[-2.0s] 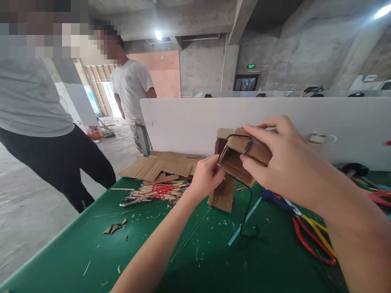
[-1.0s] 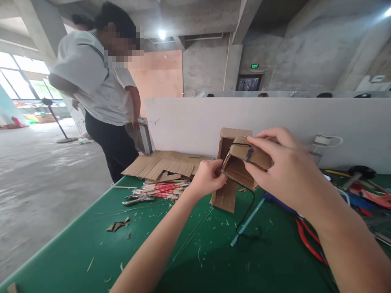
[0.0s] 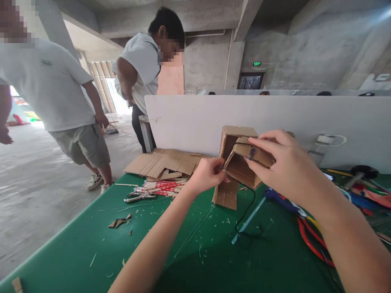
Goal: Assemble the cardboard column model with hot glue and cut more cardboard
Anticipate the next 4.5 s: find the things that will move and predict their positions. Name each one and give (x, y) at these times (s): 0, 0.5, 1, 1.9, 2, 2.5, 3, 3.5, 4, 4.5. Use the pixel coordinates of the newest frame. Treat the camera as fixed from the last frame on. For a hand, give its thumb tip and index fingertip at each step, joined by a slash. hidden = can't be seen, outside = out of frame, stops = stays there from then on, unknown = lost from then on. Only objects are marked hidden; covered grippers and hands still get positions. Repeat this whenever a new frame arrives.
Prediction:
small cardboard box with black cord: (247, 163) (248, 163) (248, 164) (251, 164) (251, 165) (251, 164) (256, 161) stops
left hand: (223, 175)/(229, 173) (223, 174)/(229, 174) (223, 173)/(229, 175) (224, 173)/(231, 174) (224, 174)/(231, 173) (225, 174)/(231, 172) (243, 178)/(247, 168) (251, 180)/(250, 169) (255, 181)/(252, 161) (257, 180)/(255, 161)
right hand: (250, 159)/(247, 141) (250, 158)/(248, 140) (251, 159)/(248, 142) (255, 159)/(250, 143) (255, 158)/(250, 142) (253, 155)/(251, 141) (254, 153)/(251, 143) (256, 153)/(251, 143) (257, 151)/(258, 147) (261, 152)/(262, 149)

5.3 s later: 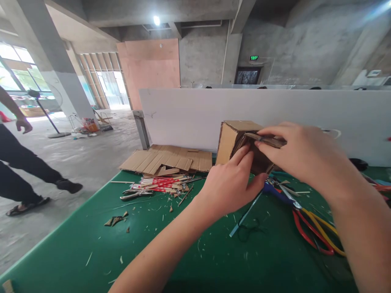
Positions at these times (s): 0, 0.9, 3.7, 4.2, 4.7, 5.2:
small cardboard box with black cord: (258, 152) (263, 153) (277, 165) (278, 162) (285, 163) (286, 164)
left hand: (264, 173)/(255, 154) (237, 166)/(236, 159) (245, 171)/(246, 173) (246, 170)/(247, 175) (245, 175)/(266, 149) (246, 176)/(270, 149)
right hand: (259, 141)/(256, 139) (262, 143)/(263, 142) (273, 150)/(275, 143) (273, 150)/(276, 149) (276, 149)/(277, 148) (277, 150)/(278, 150)

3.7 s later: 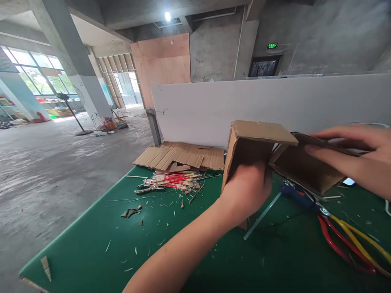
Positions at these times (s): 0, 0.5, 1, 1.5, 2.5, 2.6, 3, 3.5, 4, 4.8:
small cardboard box with black cord: (307, 164) (308, 161) (318, 163) (320, 164) (319, 170) (321, 168) (320, 166) (321, 167) (318, 174) (330, 177)
left hand: (265, 170)/(266, 173) (266, 169)/(267, 175) (266, 174)/(294, 146) (266, 176)/(300, 146) (266, 178)/(294, 147) (266, 177)/(298, 149) (269, 177)/(303, 149) (266, 177)/(298, 150) (271, 180)/(301, 152) (271, 182)/(314, 154)
right hand: (303, 147)/(304, 139) (302, 147)/(306, 146) (306, 146)/(307, 144) (308, 146)/(309, 148) (316, 149)/(313, 149) (315, 149)/(312, 149) (314, 150)/(319, 156) (315, 150)/(315, 158) (323, 154)/(318, 154) (329, 159)/(325, 157)

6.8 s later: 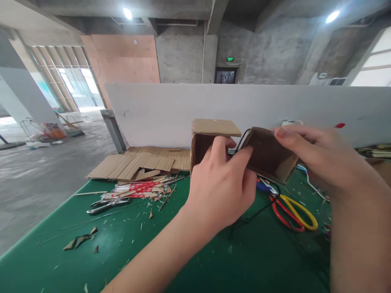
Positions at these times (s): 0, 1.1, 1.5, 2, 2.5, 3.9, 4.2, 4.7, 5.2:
small cardboard box with black cord: (269, 155) (259, 156) (256, 155) (255, 157) (256, 157) (255, 159) (253, 162) (245, 163) (237, 166)
tall open cardboard column: (206, 146) (206, 146) (206, 146) (206, 146) (206, 146) (206, 146) (206, 146) (206, 146) (200, 177)
left hand: (241, 165)/(250, 147) (240, 148)/(238, 159) (238, 146)/(235, 156) (244, 147)/(237, 142) (242, 147)/(236, 148) (244, 146)/(236, 150) (241, 145)/(233, 151) (231, 164)/(224, 156) (202, 144)/(192, 117)
right hand: (270, 136)/(269, 145) (256, 131)/(256, 149) (255, 130)/(255, 148) (256, 132)/(257, 150) (257, 133)/(264, 153) (254, 136)/(255, 148) (249, 138)/(251, 151) (245, 150)/(241, 142) (239, 152)/(235, 144)

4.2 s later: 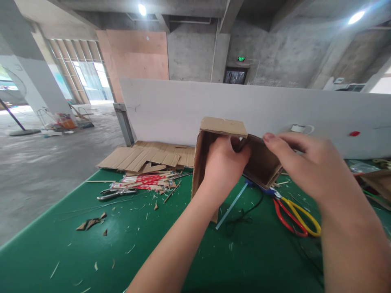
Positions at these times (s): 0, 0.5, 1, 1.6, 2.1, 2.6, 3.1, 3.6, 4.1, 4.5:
small cardboard box with black cord: (261, 161) (255, 162) (247, 164) (239, 160) (236, 162) (233, 163) (236, 162) (237, 162) (230, 176) (221, 204)
tall open cardboard column: (205, 160) (205, 160) (209, 172) (214, 176) (215, 178) (214, 177) (215, 177) (216, 176) (216, 173) (218, 171)
left hand: (251, 145)/(242, 149) (240, 161)/(233, 154) (214, 139)/(205, 113) (215, 127)/(212, 118) (223, 139)/(214, 119) (219, 139)/(215, 114) (227, 131)/(234, 120) (226, 134)/(234, 120) (229, 135)/(231, 120) (223, 135)/(227, 120)
right hand: (261, 138)/(261, 151) (255, 148)/(251, 141) (250, 150)/(245, 143) (240, 148)/(230, 136) (235, 148)/(227, 136) (232, 148)/(222, 134) (237, 144)/(229, 129) (234, 146)/(229, 129) (231, 147)/(224, 131) (231, 136)/(225, 128)

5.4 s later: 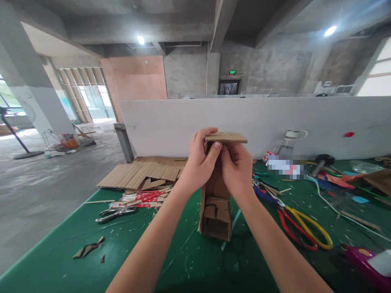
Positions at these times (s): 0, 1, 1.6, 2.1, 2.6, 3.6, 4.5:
tall open cardboard column: (217, 186) (218, 188) (217, 189) (216, 192) (219, 192) (222, 187) (210, 178)
left hand: (217, 143)/(217, 132) (216, 142)/(215, 134) (218, 145)/(216, 135) (208, 150)/(211, 136) (210, 150)/(213, 138) (221, 150)/(226, 140) (206, 148)/(214, 139)
right hand: (222, 145)/(217, 143) (218, 145)/(215, 142) (219, 145)/(216, 143) (215, 145)/(214, 146) (214, 146)/(213, 144) (223, 146)/(219, 139) (209, 150)/(204, 148)

